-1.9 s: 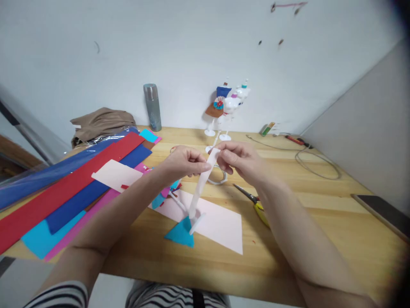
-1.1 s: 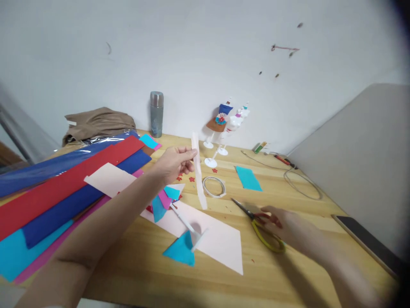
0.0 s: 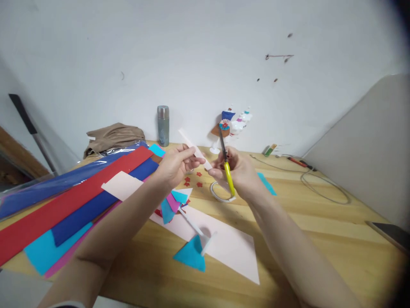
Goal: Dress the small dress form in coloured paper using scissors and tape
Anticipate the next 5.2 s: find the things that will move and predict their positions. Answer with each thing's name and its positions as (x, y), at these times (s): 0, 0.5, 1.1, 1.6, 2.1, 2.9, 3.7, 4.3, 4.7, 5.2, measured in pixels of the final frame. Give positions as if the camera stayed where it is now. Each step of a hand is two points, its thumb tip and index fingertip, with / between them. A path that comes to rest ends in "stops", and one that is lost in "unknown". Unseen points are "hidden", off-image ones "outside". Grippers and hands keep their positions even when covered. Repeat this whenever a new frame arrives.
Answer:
pale pink paper strip: (201, 157) (205, 159) (197, 150) (194, 147) (188, 143) (189, 153) (191, 167) (187, 139) (216, 183) (217, 180)
yellow and red handled scissors: (226, 162) (234, 166) (242, 166) (247, 166) (246, 166) (237, 171) (247, 170) (251, 163) (261, 164) (266, 161)
left hand: (195, 147)/(195, 151) (219, 166)/(215, 169) (202, 148)/(210, 157) (214, 160)/(216, 161) (216, 158)/(214, 162) (210, 153)/(211, 155) (223, 165)/(216, 168) (214, 149)/(211, 156) (213, 172)/(229, 173) (215, 165)/(220, 163)
right hand: (204, 172)/(220, 161) (209, 174)/(225, 165) (214, 168)/(229, 159) (218, 169)/(231, 159) (216, 167)/(230, 158) (209, 174)/(224, 159) (216, 169)/(229, 159) (221, 158)/(233, 149) (231, 157)/(240, 155) (228, 158)/(245, 154)

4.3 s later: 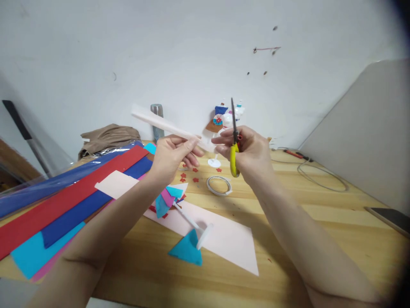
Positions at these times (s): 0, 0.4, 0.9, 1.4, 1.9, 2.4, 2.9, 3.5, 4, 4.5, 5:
pale pink paper strip: (174, 129) (205, 172) (207, 169) (209, 181) (203, 176) (203, 168) (197, 166) (194, 163) stops
yellow and red handled scissors: (235, 144) (240, 140) (244, 138) (238, 141) (237, 140) (219, 150) (207, 157) (202, 164) (201, 165) (201, 163) (201, 161)
left hand: (201, 137)/(199, 145) (202, 161)/(218, 160) (205, 154)/(211, 153) (222, 175)/(210, 176) (215, 156)/(205, 166) (200, 146)/(194, 150) (193, 138)/(187, 145) (193, 141)/(188, 148) stops
right hand: (210, 147)/(222, 138) (217, 141)/(229, 142) (216, 144)/(233, 141) (211, 146)/(227, 144) (220, 137)/(220, 139) (204, 148)/(199, 149) (203, 157)/(199, 166) (188, 167)/(193, 169) (189, 165)/(195, 173) unknown

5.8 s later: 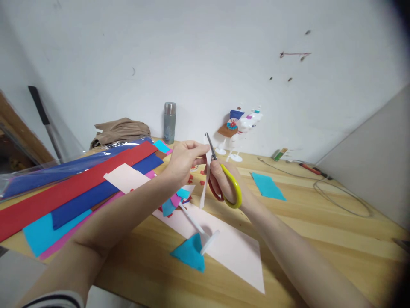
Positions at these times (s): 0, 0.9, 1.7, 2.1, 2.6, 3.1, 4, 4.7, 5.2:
pale pink paper strip: (208, 171) (214, 175) (198, 141) (199, 140) (202, 140) (194, 130) stops
yellow and red handled scissors: hidden (233, 155) (232, 155) (236, 153) (240, 151) (233, 158) (224, 165) stops
left hand: (216, 145)/(207, 152) (215, 141)/(211, 151) (199, 124)/(189, 133) (223, 144)/(211, 152) (212, 146)/(206, 150) (198, 131)/(196, 137) stops

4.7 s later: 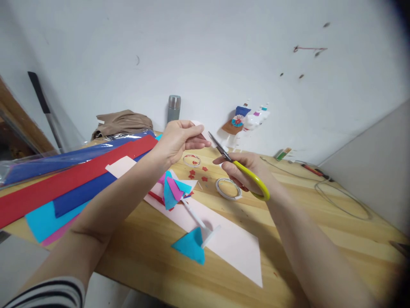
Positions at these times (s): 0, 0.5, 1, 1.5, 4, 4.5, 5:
left hand: (205, 126)/(203, 132) (205, 125)/(203, 132) (208, 132)/(206, 135) (213, 137)/(211, 143) (208, 130)/(205, 132) (206, 130)/(204, 133) (204, 133)/(204, 132)

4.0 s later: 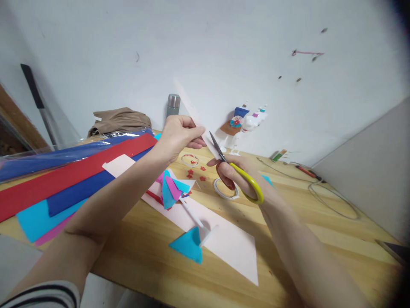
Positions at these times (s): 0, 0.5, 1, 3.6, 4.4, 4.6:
pale pink paper strip: (195, 118) (196, 121) (199, 125) (203, 127) (211, 134) (211, 135)
left hand: (208, 129)/(205, 131) (206, 130)/(204, 132) (203, 133)/(204, 132) (206, 131)/(205, 132) (212, 143)/(215, 134) (211, 144)/(215, 135)

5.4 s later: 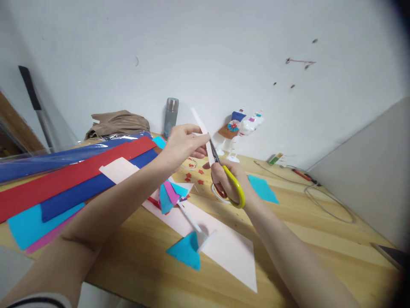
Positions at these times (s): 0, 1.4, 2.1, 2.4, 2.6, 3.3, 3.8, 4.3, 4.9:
pale pink paper strip: (208, 141) (209, 142) (208, 148) (209, 150) (209, 152) (208, 151) (208, 153) (210, 155) (208, 157)
left hand: (208, 139)/(209, 139) (206, 145)/(209, 134) (206, 140)/(207, 129) stops
right hand: (205, 162)/(208, 174) (208, 160)/(202, 170) (209, 160)/(216, 187) (206, 161)/(207, 176) (205, 161)/(207, 176) (204, 161)/(212, 180) (208, 161)/(213, 186) (210, 159)/(208, 179) (204, 161)/(210, 180)

